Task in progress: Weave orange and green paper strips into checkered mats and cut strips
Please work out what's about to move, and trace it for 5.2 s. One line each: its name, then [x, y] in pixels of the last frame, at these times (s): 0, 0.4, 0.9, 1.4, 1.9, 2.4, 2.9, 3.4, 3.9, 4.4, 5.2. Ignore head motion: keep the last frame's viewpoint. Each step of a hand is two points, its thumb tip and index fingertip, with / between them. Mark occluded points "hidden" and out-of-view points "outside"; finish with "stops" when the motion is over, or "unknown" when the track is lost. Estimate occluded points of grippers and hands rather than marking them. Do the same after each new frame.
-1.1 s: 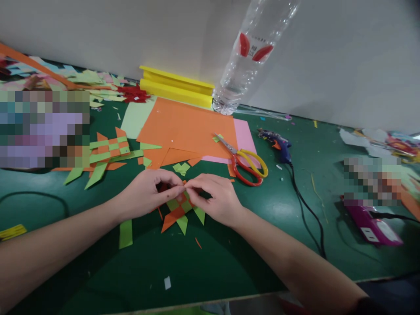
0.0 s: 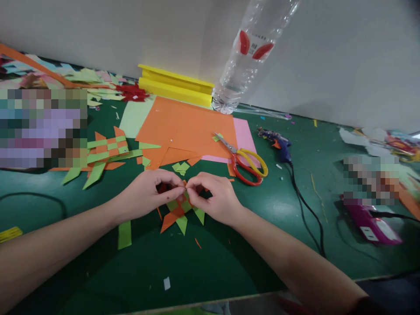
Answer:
orange and green woven paper mat: [181, 204] [181, 204] [181, 204] [181, 204] [181, 204] [181, 204] [180, 202] [185, 205] [176, 203] [175, 199] [177, 196]
left hand: [184, 189]/[180, 198] [183, 191]/[178, 198] [184, 188]/[179, 198] [175, 184]/[176, 188] [184, 203]/[182, 208] [184, 203]/[182, 207] [170, 166]/[168, 172] [171, 165]/[169, 170] [171, 165]/[168, 170] [172, 168]/[170, 173] [173, 169]/[171, 174]
right hand: [191, 189]/[188, 195] [190, 190]/[187, 195] [197, 183]/[194, 186] [210, 162]/[205, 166] [206, 161]/[205, 163] [213, 171]/[206, 180] [193, 186]/[182, 186] [196, 186]/[182, 191] [202, 176]/[183, 179] [175, 209]/[177, 189] [183, 201]/[183, 194]

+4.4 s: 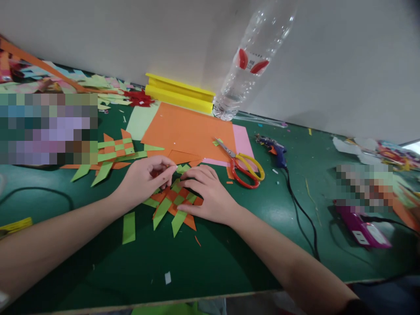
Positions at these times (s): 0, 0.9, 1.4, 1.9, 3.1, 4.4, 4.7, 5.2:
right hand: [177, 208]/[179, 189] [184, 201]/[185, 194] [185, 202]/[186, 198] [184, 203]/[184, 187] [184, 202]/[181, 192] [184, 202]/[187, 195] [184, 201]/[186, 196] [186, 194]/[188, 193]

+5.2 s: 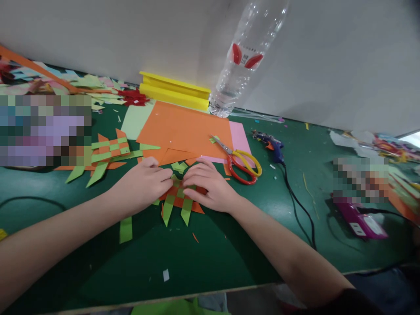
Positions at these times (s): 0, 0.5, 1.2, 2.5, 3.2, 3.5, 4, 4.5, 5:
orange and green woven paper mat: [180, 193] [181, 193] [182, 190] [181, 191] [181, 176] [163, 157] [126, 113] [128, 124] [127, 124]
left hand: [164, 179]/[162, 189] [164, 179]/[166, 185] [177, 188]/[179, 175] [181, 201]/[184, 180] [167, 167]/[172, 165] [148, 148]/[151, 150] [118, 128]/[124, 119] [133, 138]/[131, 129] [164, 171]/[165, 170]
right hand: [183, 192]/[185, 191] [192, 174]/[192, 185] [195, 171]/[194, 184] [186, 186]/[185, 177] [196, 172]/[196, 159] [198, 173]/[196, 161] [197, 175]/[194, 163] [196, 174]/[193, 164] [200, 166]/[199, 157]

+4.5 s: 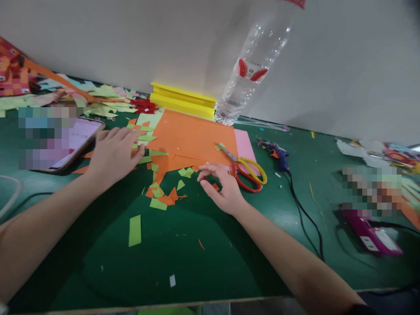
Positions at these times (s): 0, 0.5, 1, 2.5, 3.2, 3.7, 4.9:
wide orange paper strip: hidden hidden [182, 154] [185, 160] [186, 159] [227, 127] [206, 164]
narrow orange paper strip: hidden [184, 163] [187, 188] [179, 187] stops
left hand: [144, 145]/[142, 136] [172, 177]/[172, 176] [176, 196]/[175, 198] [169, 170]/[171, 171] [164, 173]/[166, 162] [162, 173]/[172, 171] [168, 175]/[177, 176]
right hand: [203, 181]/[200, 171] [207, 173]/[205, 165] [209, 168]/[209, 167] [197, 183]/[193, 176] [208, 177]/[198, 162] [220, 169]/[233, 142] [208, 175]/[210, 161]

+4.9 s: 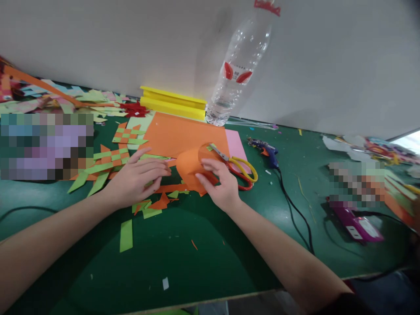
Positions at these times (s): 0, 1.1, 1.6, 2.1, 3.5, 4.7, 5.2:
wide orange paper strip: [196, 164] [183, 151] [157, 173] [166, 178] [144, 160] [138, 165] [138, 165]
right hand: [199, 175]/[200, 161] [211, 166]/[203, 154] [193, 175]/[191, 165] [190, 177]/[190, 163] [189, 180]/[196, 186] [189, 183]/[196, 167] [189, 181]/[193, 184]

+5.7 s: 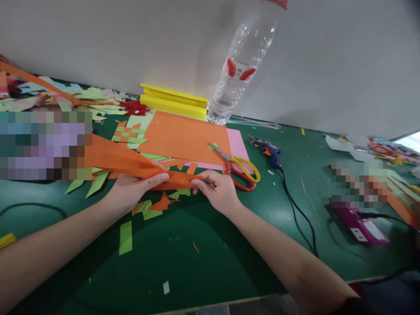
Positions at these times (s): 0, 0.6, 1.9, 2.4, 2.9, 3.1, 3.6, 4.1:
wide orange paper strip: [138, 164] [137, 165] [178, 155] [197, 160] [229, 180] stops
left hand: [164, 173]/[162, 172] [166, 173]/[163, 173] [149, 153]/[138, 151] [164, 167]/[154, 167] [180, 195]/[176, 193] [180, 190]/[181, 194] [179, 190]/[177, 195] [180, 192]/[176, 197]
right hand: [192, 181]/[193, 187] [193, 180]/[193, 187] [221, 156]/[220, 165] [212, 167]/[214, 172] [189, 193]/[193, 198] [191, 188]/[197, 195] [191, 188]/[196, 194] [188, 188]/[199, 200]

